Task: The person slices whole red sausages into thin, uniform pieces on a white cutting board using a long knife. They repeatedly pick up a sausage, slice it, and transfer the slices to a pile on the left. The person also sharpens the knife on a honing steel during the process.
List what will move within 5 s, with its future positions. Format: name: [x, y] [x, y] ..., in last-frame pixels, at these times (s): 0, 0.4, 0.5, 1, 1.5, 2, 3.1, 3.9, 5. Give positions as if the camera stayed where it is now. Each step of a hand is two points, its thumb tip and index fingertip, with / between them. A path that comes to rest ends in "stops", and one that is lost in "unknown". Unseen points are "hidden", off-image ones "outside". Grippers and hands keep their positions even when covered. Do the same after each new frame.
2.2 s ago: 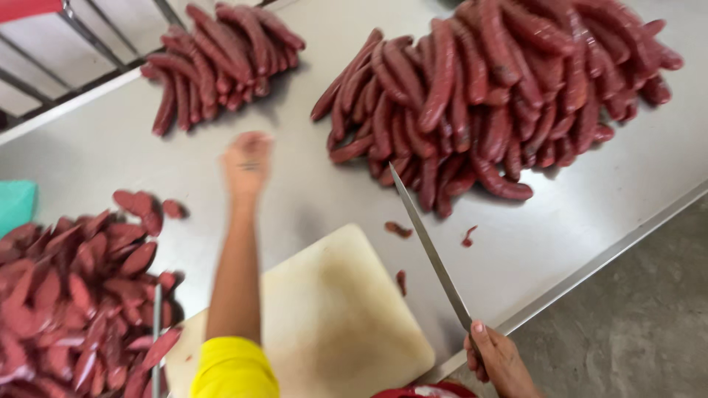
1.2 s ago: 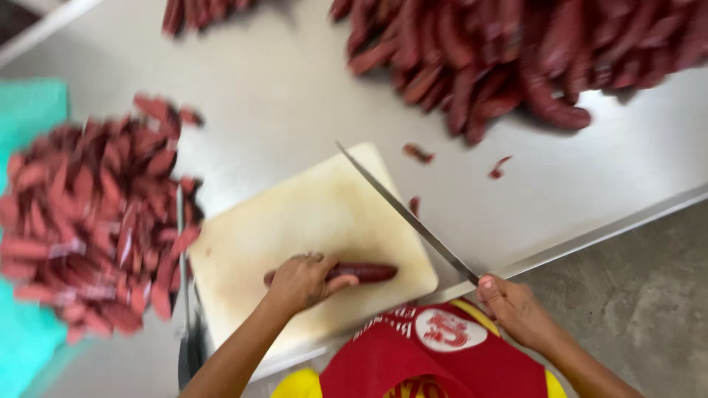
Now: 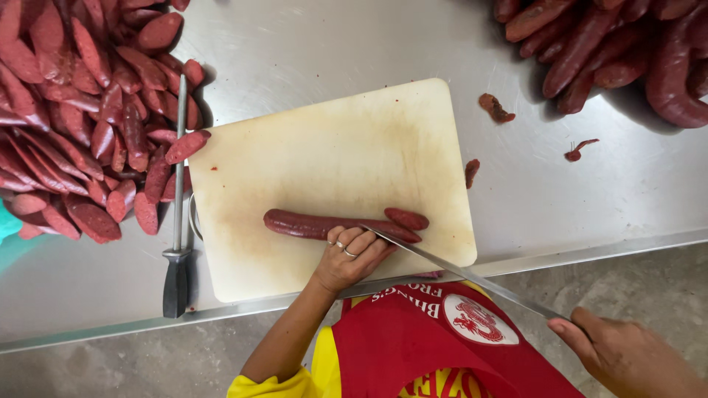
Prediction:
long knife with wooden handle: [470, 276] [363, 219] [394, 230] [358, 224] [417, 270] [411, 269] [302, 215] [399, 276] [471, 252]
red sausage: [343, 228] [340, 226] [345, 224] [346, 223] [348, 226] [363, 222] [355, 214] [367, 213] [373, 226]
left hand: [390, 244]/[384, 242] [373, 246]/[378, 240] [370, 240]/[370, 239] [371, 244]/[368, 240] [353, 245]/[349, 239] [338, 242]/[336, 239] [316, 241]/[312, 233] [309, 235]/[303, 224] [338, 226]/[301, 207]
right hand: [549, 323]/[571, 330] [428, 257]/[441, 252] [458, 274]/[464, 265] [413, 256]/[431, 259] [472, 306]/[493, 318] [476, 318]/[499, 323] [350, 249]/[381, 265] [454, 329]/[478, 330] [508, 270]/[514, 315]

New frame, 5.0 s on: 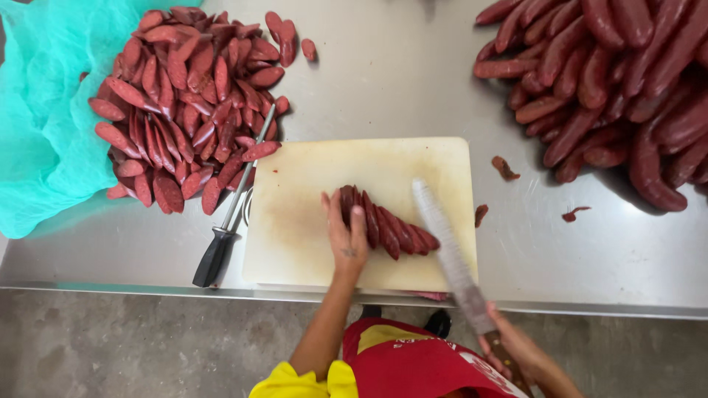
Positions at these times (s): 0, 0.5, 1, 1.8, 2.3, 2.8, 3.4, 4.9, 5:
long knife with wooden handle: [461, 282] [331, 210] [418, 213] [540, 274] [554, 241] [450, 273] [419, 247] [401, 255] [366, 220]
red sausage: [385, 227] [264, 153] hidden hidden hidden hidden hidden hidden hidden
red sausage: hidden hidden hidden outside [485, 43] [378, 223] [370, 219] stops
left hand: [361, 210]/[338, 192] [289, 168]/[240, 143] [187, 109]/[150, 91] outside/[570, 9] [479, 73]/[468, 68] [385, 237]/[386, 223] [407, 245]/[406, 238] [381, 239]/[380, 228] [379, 240]/[380, 229]
right hand: [490, 304]/[491, 350] [349, 212]/[359, 252] [438, 240]/[430, 272] [533, 321]/[505, 333] [550, 293]/[517, 300] [504, 316]/[504, 340] [460, 280]/[476, 306] [438, 286]/[452, 312] [404, 258]/[418, 280]

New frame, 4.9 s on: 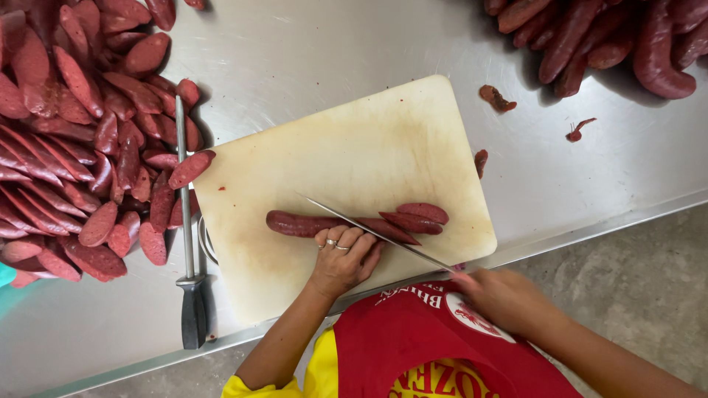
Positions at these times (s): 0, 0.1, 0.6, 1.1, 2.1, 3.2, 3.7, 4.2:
long knife with wooden handle: [404, 247] [351, 222] [430, 274] [392, 256] [345, 246] [372, 248] [489, 265] [314, 247]
red sausage: [356, 227] [354, 226] [357, 225] [358, 227] [355, 223] [369, 220] [414, 235] [207, 222]
left hand: [379, 246]/[376, 239] [377, 248]/[375, 239] [350, 244]/[344, 240] [324, 244]/[323, 237] [306, 245]/[302, 236] [299, 239]/[289, 229] [379, 214]/[354, 193] [232, 217]/[159, 206]
right hand: [459, 277]/[478, 294] [412, 258]/[432, 271] [499, 318]/[512, 319] [481, 323]/[456, 291] [393, 291]/[409, 286] [417, 264]/[436, 278] [521, 275]/[526, 322] [328, 238]/[359, 281]

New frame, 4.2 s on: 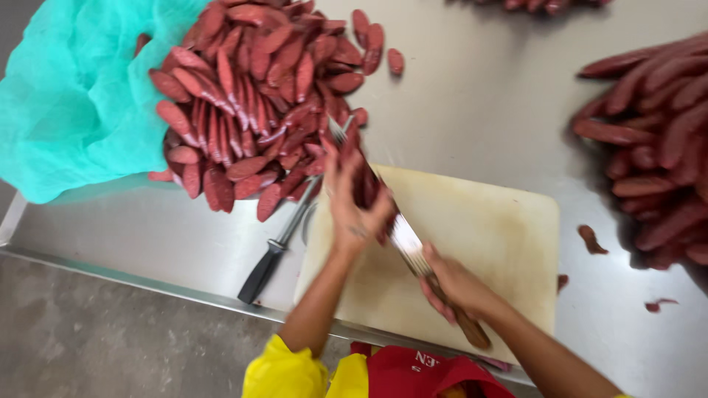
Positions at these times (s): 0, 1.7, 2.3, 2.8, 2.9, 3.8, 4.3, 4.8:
long knife with wooden handle: [409, 245] [639, 330] [546, 303] [528, 330] [520, 341] [439, 285] [443, 301] [485, 368]
long red sausage with tapered end: hidden [592, 34] [420, 238] [425, 278] [419, 278] [402, 263] stops
left hand: [382, 188]/[356, 153] [573, 48]/[548, 53] [376, 247]/[379, 219] [459, 308]/[466, 286] [453, 312]/[461, 293] [456, 312]/[455, 304] [452, 308]/[453, 300] [436, 300]/[440, 291]
right hand: [427, 243]/[427, 291] [611, 387]/[572, 384] [578, 377]/[539, 387] outside outside [493, 351]/[496, 348] [487, 353]/[495, 371] outside

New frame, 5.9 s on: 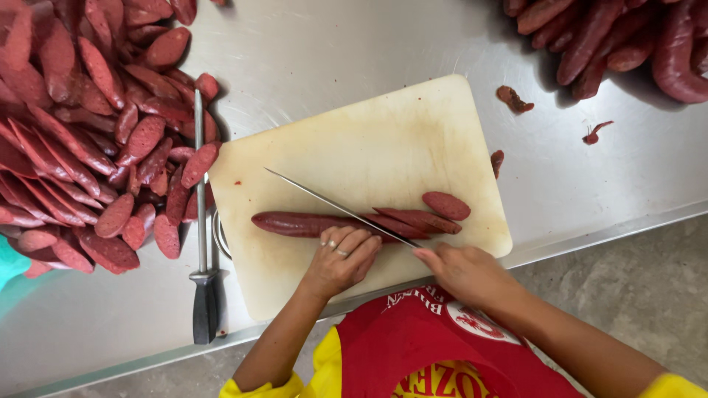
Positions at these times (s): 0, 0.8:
long knife with wooden handle: [363, 219] [408, 243]
left hand: [376, 246]/[376, 240] [358, 244]/[349, 237]
right hand: [430, 259]/[449, 268] [474, 283]/[474, 271]

